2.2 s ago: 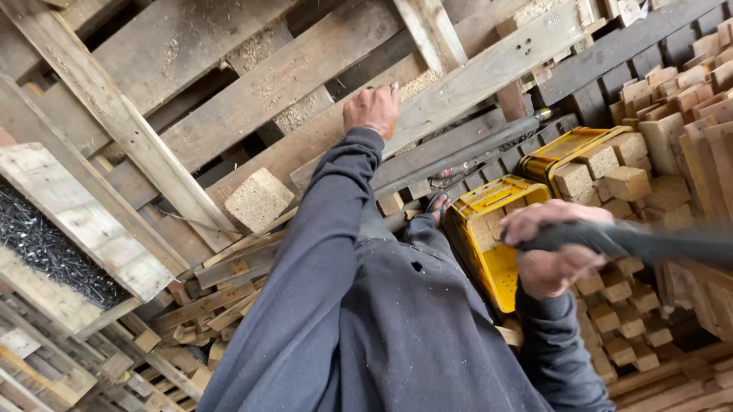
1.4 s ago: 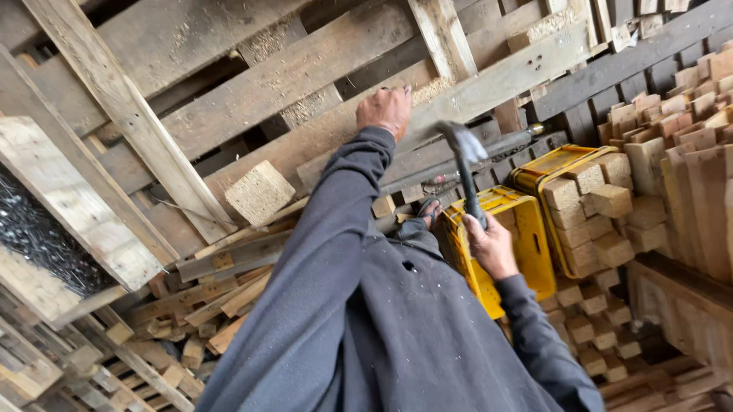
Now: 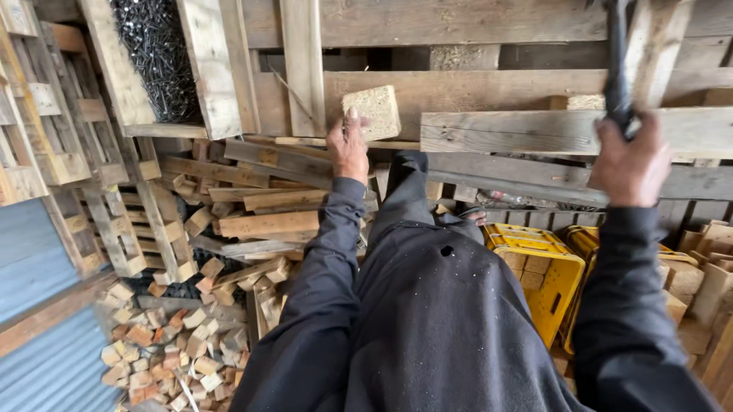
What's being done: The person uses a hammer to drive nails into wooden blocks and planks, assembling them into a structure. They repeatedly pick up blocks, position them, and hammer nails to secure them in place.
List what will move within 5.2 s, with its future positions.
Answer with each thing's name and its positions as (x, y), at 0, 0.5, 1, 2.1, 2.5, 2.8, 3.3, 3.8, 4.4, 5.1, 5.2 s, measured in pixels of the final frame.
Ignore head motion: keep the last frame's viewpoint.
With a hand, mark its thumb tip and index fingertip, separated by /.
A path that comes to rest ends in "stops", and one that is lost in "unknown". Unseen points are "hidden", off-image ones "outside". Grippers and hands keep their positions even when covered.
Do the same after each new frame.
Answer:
claw hammer with black handle: (619, 63) (601, 85) stops
pale grey plank with blocks attached: (584, 132) (584, 132) (578, 152) (561, 141) (562, 138) (558, 137) (558, 137) (566, 139) (565, 138) (555, 133) (555, 133)
chipboard block: (371, 113) (367, 131) (405, 139) (433, 115) (437, 112) (438, 110) (439, 114) (448, 121) (448, 116) (440, 104) (440, 104)
left hand: (356, 107)/(368, 118) (356, 177)/(325, 113) (398, 173)/(387, 111) (416, 170)/(405, 111) (415, 160)/(411, 109) (415, 153)/(396, 115) (429, 151)/(428, 149) (430, 158)/(426, 149) (429, 154)/(422, 148) (421, 154)/(412, 99) (418, 154)/(409, 102)
right hand: (608, 129)/(632, 116) (483, 181)/(487, 184) (491, 157)/(482, 166) (431, 160)/(439, 115) (435, 156)/(446, 113) (441, 152)/(446, 109) (446, 155)/(466, 101) (451, 162)/(456, 116) (455, 157)/(468, 109) (433, 149)/(456, 93) (431, 149)/(458, 92)

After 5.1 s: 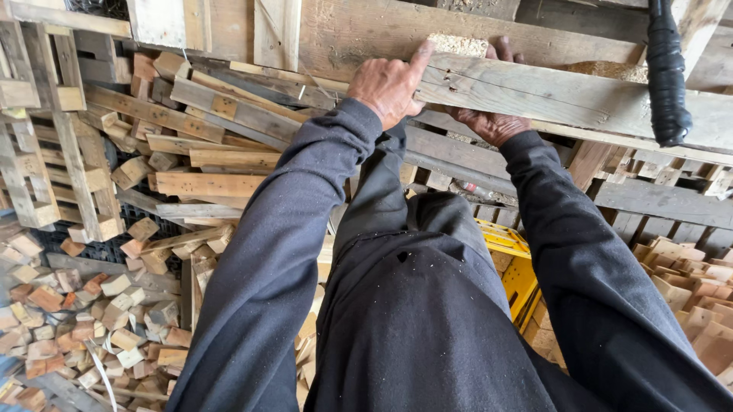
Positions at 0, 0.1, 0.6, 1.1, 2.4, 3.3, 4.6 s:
claw hammer with black handle: (663, 48) (663, 48) (663, 48) (663, 48) (663, 48) (535, 154) (545, 150)
pale grey plank with blocks attached: (584, 101) (584, 100) (601, 112) (601, 126) (632, 105) stops
chipboard block: (457, 47) (457, 46) (454, 53) (445, 73) (464, 40) stops
handful of nails: hidden hidden hidden (391, 120) (384, 123) (438, 73) (435, 57)
left hand: (422, 108)/(424, 35) (418, 109)/(420, 38) (413, 117)/(419, 47) (400, 140)/(410, 71) (384, 99)/(393, 102) (454, 71)/(455, 74) (452, 33)/(453, 12)
right hand: (438, 103)/(476, 37) (436, 103)/(480, 35) (444, 114)/(467, 62) (446, 150)/(447, 120) (569, 120)/(593, 93) (514, 209)/(519, 202) (523, 207)/(512, 214)

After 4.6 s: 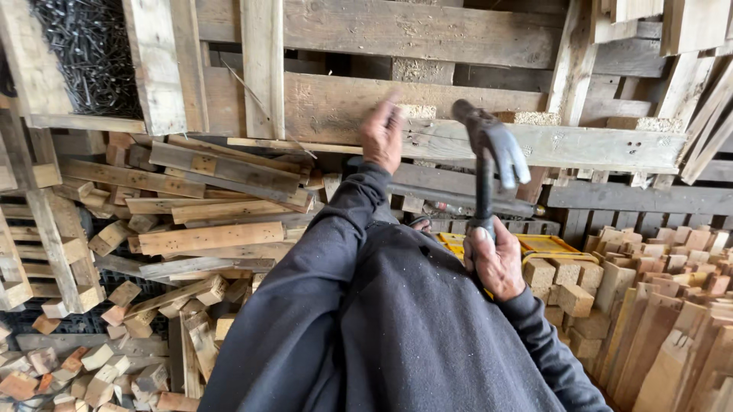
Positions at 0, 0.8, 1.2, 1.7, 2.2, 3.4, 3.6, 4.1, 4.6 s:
claw hammer with black handle: (486, 183) (649, 195) (503, 149) (470, 179) (462, 164) (467, 188) (474, 204) (617, 302) (664, 321)
handful of nails: (392, 118) hidden hidden (374, 83) (370, 141) (393, 141) (395, 140) hidden hidden
left hand: (402, 100)/(400, 84) (381, 86)/(373, 84) (374, 76)/(371, 75) (371, 74)/(368, 73) (358, 113)/(363, 119) (407, 140)/(407, 131) (405, 138)/(408, 130) (364, 87)/(370, 90) (360, 79)/(365, 84)
right hand: (477, 229)/(471, 234) (599, 237)/(561, 204) (499, 188)/(492, 202) (470, 206)/(474, 215) (459, 200)/(461, 208) (464, 232)/(464, 237) (459, 238)/(459, 229) (493, 257)/(490, 244) (589, 302)/(538, 250)

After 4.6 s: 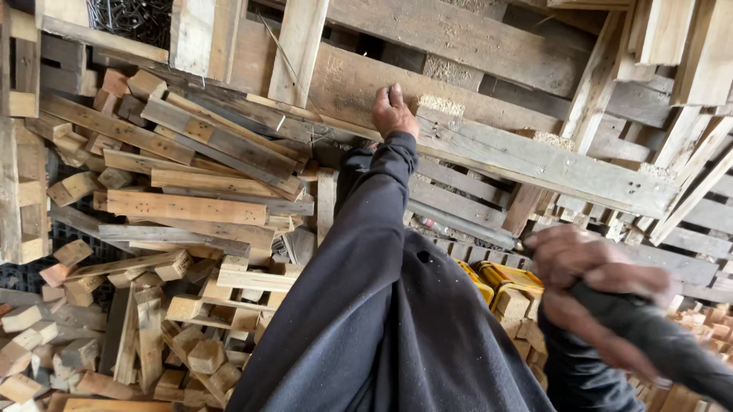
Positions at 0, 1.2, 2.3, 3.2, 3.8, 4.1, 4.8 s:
claw hammer with black handle: (659, 343) (468, 196) (464, 49) stops
pale grey plank with blocks attached: (542, 164) (542, 164) (542, 164) (484, 214) (376, 401) (348, 397) outside
chipboard block: (441, 106) (441, 106) hidden hidden hidden hidden outside
left hand: (394, 73)/(395, 81) (386, 81)/(393, 94) (460, 142)/(444, 142) (389, 161)/(391, 168) (373, 351)/(374, 321) (342, 359)/(350, 328) outside
right hand: (595, 313)/(548, 259) (483, 221)/(486, 225) (498, 163)/(501, 162) (402, 265)/(384, 252) (378, 372)/(379, 353) (341, 362)/(336, 347) outside

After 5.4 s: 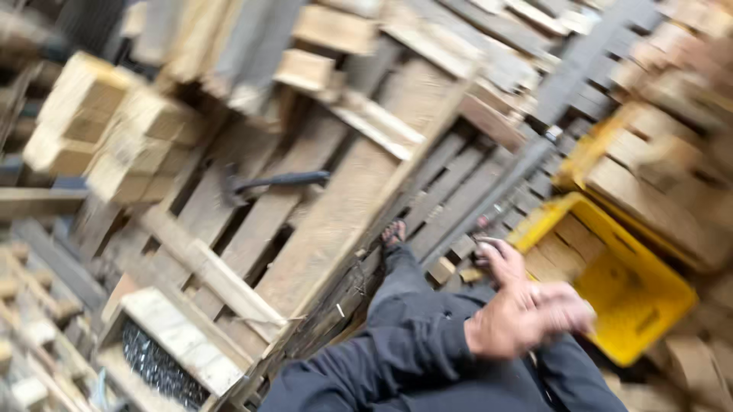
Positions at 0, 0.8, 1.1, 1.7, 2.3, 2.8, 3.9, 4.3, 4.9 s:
yellowish chipboard block: (114, 183) (120, 172) (114, 171) (229, 251) (288, 266) (288, 266) (288, 266) (298, 264) (326, 231)
dark-speckled chipboard block: (132, 151) (132, 151) (136, 141) (254, 217) (309, 232) (319, 232) (372, 161) stops
stamped chipboard block: (155, 117) (155, 117) (154, 107) (279, 182) (335, 203) (381, 132) (426, 95) stops
left hand: (580, 314)/(576, 338) (107, 176)/(115, 201) (117, 178)/(141, 182) (243, 279)/(247, 273) (340, 250)/(294, 236) (350, 243)/(301, 223) (326, 202)/(300, 198) (294, 279)/(310, 282) (333, 251)/(343, 260)
right hand: (483, 241)/(479, 234) (241, 140)/(248, 146) (143, 95)/(159, 87) (281, 179)/(286, 166) (369, 216)/(327, 187) (399, 154)/(379, 102) (463, 106)/(426, 74) (364, 252)/(358, 246) (355, 225)/(360, 218)

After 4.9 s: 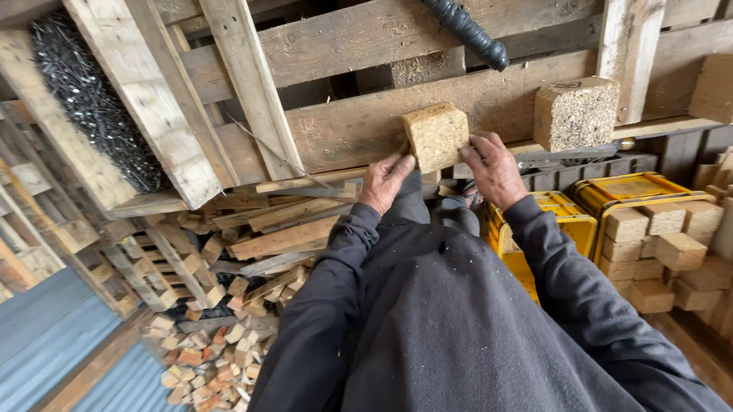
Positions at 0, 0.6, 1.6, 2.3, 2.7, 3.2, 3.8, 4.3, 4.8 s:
yellowish chipboard block: (436, 137) (464, 127) (435, 160) stops
dark-speckled chipboard block: (575, 113) (575, 113) (567, 123) (536, 129) (506, 115) (523, 133) (520, 118) stops
stamped chipboard block: (715, 88) (715, 88) (715, 88) (715, 88) (715, 88) (715, 88) (715, 88) (697, 117) (691, 84)
left hand: (414, 155)/(409, 164) (448, 163)/(439, 127) (548, 167)/(539, 83) (503, 160)/(540, 83) (461, 119)/(488, 67) (517, 147)/(504, 105) (640, 127)/(646, 95) (611, 128)/(620, 118) (589, 129)/(640, 83)
right hand: (463, 149)/(467, 138) (486, 130)/(476, 123) (556, 174)/(573, 145) (540, 188)/(541, 169) (466, 179)/(494, 149) (531, 197)/(529, 178) (676, 121)/outside (703, 151)/(693, 125) (636, 113)/outside

